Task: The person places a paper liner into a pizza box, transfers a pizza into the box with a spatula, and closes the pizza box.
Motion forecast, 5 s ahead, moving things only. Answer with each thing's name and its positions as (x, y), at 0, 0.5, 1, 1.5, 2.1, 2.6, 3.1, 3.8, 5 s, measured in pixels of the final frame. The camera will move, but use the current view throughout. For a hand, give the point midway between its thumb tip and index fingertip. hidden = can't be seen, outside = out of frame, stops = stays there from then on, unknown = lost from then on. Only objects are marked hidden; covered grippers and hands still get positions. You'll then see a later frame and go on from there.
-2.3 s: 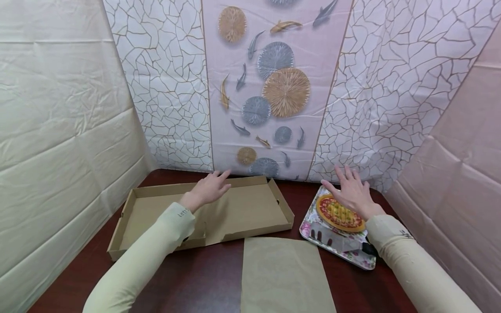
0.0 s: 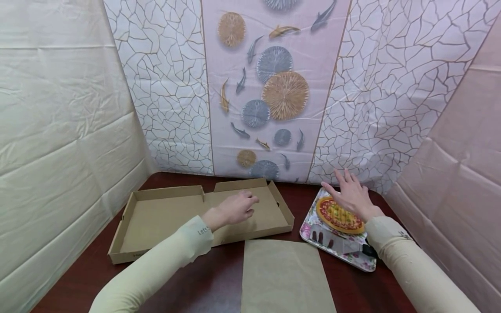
left hand: (261, 206) (265, 219) (270, 224) (271, 229) (275, 233) (272, 238) (270, 247) (274, 246) (274, 238)

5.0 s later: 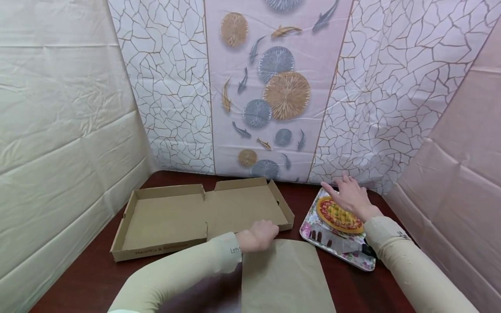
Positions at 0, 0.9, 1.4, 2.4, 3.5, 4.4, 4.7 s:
brown paper liner sheet: (285, 278) (277, 270) (265, 263) (253, 256) (239, 251) (230, 248) (227, 247)
left hand: (274, 237) (263, 225) (251, 219) (238, 211) (225, 206) (217, 204) (214, 203)

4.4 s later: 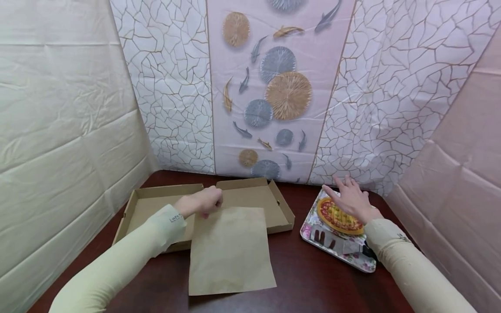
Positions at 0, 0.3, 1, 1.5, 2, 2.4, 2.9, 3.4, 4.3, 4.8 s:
brown paper liner sheet: (231, 249) (227, 248) (218, 245) (214, 243) (211, 241) (206, 238) (200, 237) (193, 233) (185, 227) (183, 223)
left hand: (217, 204) (215, 203) (208, 202) (206, 201) (204, 200) (203, 199) (194, 198) (188, 196) (179, 190) (176, 187)

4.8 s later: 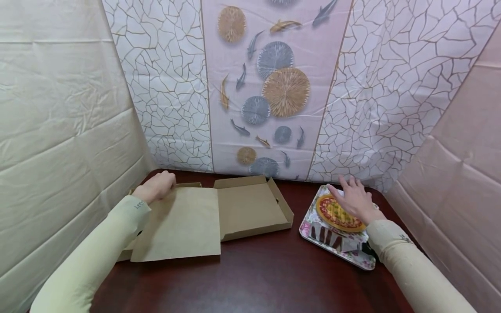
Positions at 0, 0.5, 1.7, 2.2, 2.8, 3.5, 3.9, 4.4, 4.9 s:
brown paper liner sheet: (180, 223) (177, 219) (173, 213) (172, 213) (169, 212) (167, 213) stops
left hand: (173, 187) (171, 185) (170, 183) (169, 184) (166, 182) (162, 182) (161, 184) (161, 186) (160, 191)

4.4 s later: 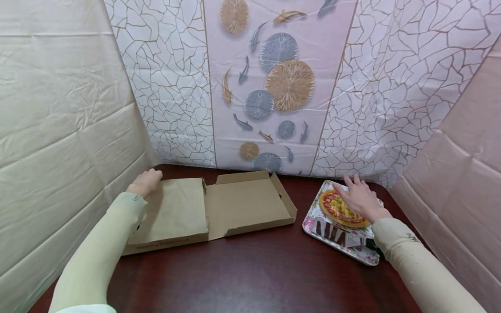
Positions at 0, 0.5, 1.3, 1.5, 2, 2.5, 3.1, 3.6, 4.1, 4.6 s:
left hand: (164, 182) (163, 187) (162, 188) (162, 189) (163, 190) (174, 186) (197, 164) (200, 160) (201, 162) unknown

